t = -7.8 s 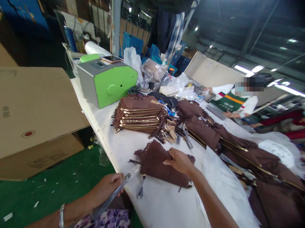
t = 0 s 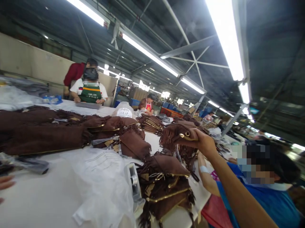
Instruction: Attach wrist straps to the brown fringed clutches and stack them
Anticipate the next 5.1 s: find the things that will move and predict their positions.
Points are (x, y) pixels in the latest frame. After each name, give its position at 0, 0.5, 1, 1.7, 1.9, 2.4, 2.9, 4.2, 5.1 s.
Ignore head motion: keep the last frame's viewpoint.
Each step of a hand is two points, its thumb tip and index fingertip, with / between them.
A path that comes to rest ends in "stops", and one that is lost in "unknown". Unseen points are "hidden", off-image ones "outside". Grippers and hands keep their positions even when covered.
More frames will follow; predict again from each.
brown fringed clutch: (177, 136) (83, 189) hidden outside outside outside stops
right hand: (191, 139)/(189, 132) (109, 164)/(115, 159) outside outside outside outside outside outside unknown

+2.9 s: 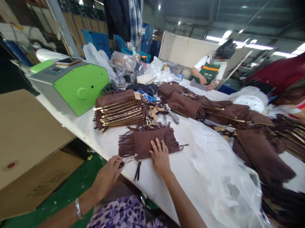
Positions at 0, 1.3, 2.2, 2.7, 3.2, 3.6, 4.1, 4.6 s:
brown fringed clutch: (152, 142) (152, 142) (152, 142) (152, 142) (152, 142) (152, 142) (152, 142) (159, 135)
brown wrist strap with gold clasp: (119, 166) (131, 188) (132, 182) (133, 182) hidden hidden hidden (121, 143)
left hand: (122, 168)/(125, 163) (122, 179)/(123, 179) (121, 179)/(120, 171) (126, 183)/(124, 186) (131, 167)/(131, 172) (136, 157)/(142, 150) (131, 157)/(141, 150) unknown
right hand: (153, 151)/(153, 142) (153, 151)/(152, 142) (131, 194)/(135, 175) (135, 192)/(137, 178) unknown

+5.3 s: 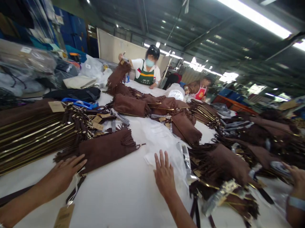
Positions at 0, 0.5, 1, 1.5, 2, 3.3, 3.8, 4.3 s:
small clear plastic sleeve: hidden (176, 187) (160, 181) (165, 185) (177, 190) outside (56, 218) hidden
left hand: (71, 171)/(88, 161) (176, 183)/(176, 175) (148, 169)/(146, 175) (154, 176)/(152, 181) (174, 190)/(179, 181) outside outside unknown
right hand: (156, 169)/(154, 155) (179, 182)/(174, 176) (177, 178)/(174, 171) (176, 177)/(175, 178) (178, 182)/(176, 186) outside (67, 200)/(73, 203) (75, 190)/(66, 193)

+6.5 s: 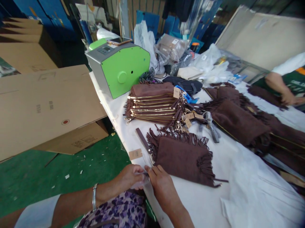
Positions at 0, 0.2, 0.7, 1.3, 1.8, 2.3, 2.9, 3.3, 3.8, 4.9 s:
small clear plastic sleeve: (145, 177) (144, 177) (150, 181) (135, 191) (134, 194) (141, 192) (142, 191) (132, 185) (133, 184) (132, 182)
left hand: (149, 177)/(145, 178) (149, 175)/(146, 178) (155, 176)/(150, 180) (143, 179)/(141, 183) (143, 178)/(138, 182) (145, 176)/(143, 181) (150, 185)/(145, 188) (138, 183)/(136, 186) (139, 179)/(138, 181) (136, 182)/(138, 182)
right hand: (155, 177)/(146, 168) (163, 175)/(157, 165) (161, 181)/(158, 173) (148, 190)/(145, 186) (147, 189)/(143, 192) (152, 183)/(148, 186) (153, 183)/(150, 185) (144, 188)/(140, 180) (145, 178)/(141, 180) (144, 181)/(139, 182)

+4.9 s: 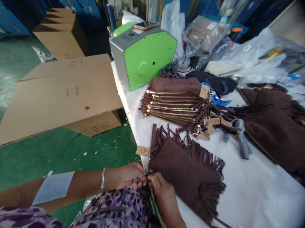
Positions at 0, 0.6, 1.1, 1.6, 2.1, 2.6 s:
small clear plastic sleeve: (140, 179) (146, 178) (148, 176) (149, 177) (149, 177) (150, 179)
left hand: (144, 182)/(146, 181) (144, 180)/(146, 184) (148, 177)/(145, 184) (150, 176)/(146, 183) (151, 176)/(147, 183) (154, 177)/(149, 184)
right hand: (153, 182)/(147, 182) (152, 178)/(149, 179) (154, 177)/(153, 174) (155, 177)/(150, 177) stops

